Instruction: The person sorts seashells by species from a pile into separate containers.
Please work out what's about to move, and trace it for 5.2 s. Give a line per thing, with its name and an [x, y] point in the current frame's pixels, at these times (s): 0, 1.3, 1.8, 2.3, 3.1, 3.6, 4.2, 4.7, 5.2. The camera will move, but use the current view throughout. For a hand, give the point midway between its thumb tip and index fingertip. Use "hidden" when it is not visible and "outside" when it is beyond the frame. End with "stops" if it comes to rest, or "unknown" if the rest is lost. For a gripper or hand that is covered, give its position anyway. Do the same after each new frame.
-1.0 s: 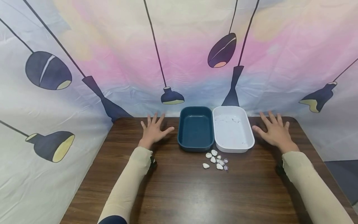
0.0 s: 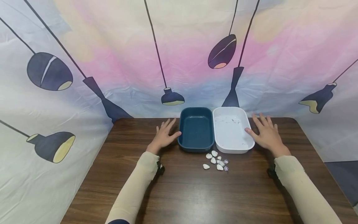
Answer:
right hand: [246, 121] [230, 125] [224, 130] [214, 139] [200, 158] [198, 165] [201, 170] [199, 172] [195, 165]

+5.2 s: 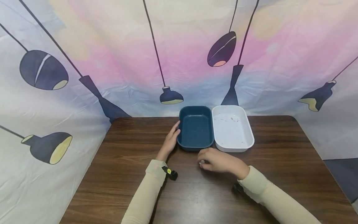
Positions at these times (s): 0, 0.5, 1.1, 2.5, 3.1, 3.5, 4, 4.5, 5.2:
white seashell: [202, 163] [200, 155] hidden hidden [190, 130] [189, 126] stops
right hand: [194, 165] [192, 158] [192, 149] [186, 142] [184, 137] [183, 135] [188, 135] [196, 143] [201, 161]

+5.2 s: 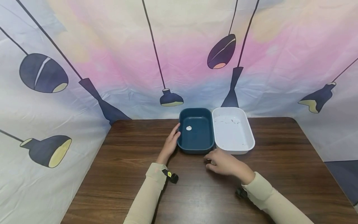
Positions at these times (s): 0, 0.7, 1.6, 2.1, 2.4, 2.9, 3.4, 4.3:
right hand: [202, 163] [198, 167] [198, 171] [199, 168] [198, 162] [196, 147] [193, 142] [192, 141]

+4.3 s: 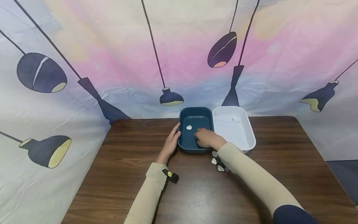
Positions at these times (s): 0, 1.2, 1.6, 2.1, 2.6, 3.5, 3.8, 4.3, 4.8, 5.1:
right hand: [193, 140] [197, 141] [200, 153] [210, 164] [207, 166] [202, 169] [201, 168] [199, 165] [200, 151] [200, 147]

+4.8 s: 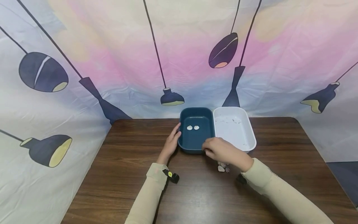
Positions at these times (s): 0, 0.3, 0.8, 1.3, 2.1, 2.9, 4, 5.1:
right hand: [200, 152] [200, 147] [197, 143] [196, 142] [196, 141] [196, 140] [209, 156] [213, 175]

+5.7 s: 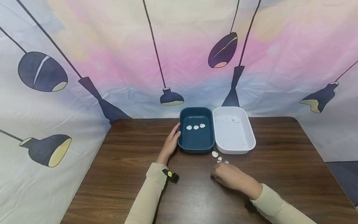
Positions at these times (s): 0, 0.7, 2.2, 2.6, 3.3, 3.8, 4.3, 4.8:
right hand: [211, 179] [208, 176] [198, 143] [198, 142] [198, 139] [200, 135] [205, 134] [211, 152]

